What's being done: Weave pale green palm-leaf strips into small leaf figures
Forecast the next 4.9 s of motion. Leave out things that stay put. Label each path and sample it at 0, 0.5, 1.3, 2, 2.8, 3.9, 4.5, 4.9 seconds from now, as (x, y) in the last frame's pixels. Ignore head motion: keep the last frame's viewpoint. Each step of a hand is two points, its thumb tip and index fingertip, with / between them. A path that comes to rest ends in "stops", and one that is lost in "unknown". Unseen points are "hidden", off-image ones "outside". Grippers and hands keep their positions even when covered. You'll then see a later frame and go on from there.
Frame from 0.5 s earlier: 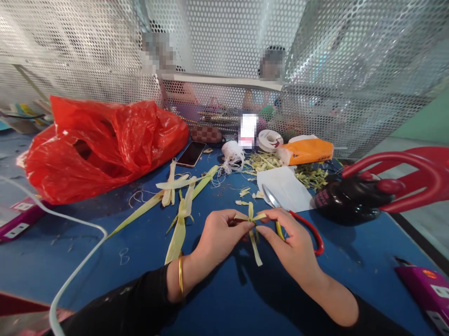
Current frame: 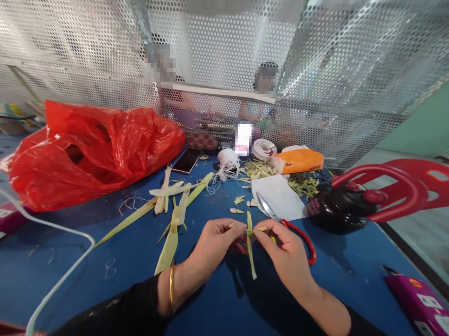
pale green woven palm-leaf figure: (250, 235) (247, 236) (245, 237) (246, 243) (247, 241) (253, 255) (251, 265) (252, 266)
left hand: (251, 226)/(251, 233) (254, 232)/(256, 235) (250, 230)/(249, 233) (253, 234)/(250, 239) (246, 224)/(252, 241) (258, 255)/(257, 251) (254, 261)/(257, 265) (258, 262)/(259, 265)
right hand: (256, 230)/(254, 235) (254, 233)/(251, 239) (254, 230)/(252, 239) (253, 231)/(255, 243) (255, 227)/(254, 237) (255, 230)/(253, 226) (251, 241)/(253, 252) (251, 240)/(252, 249)

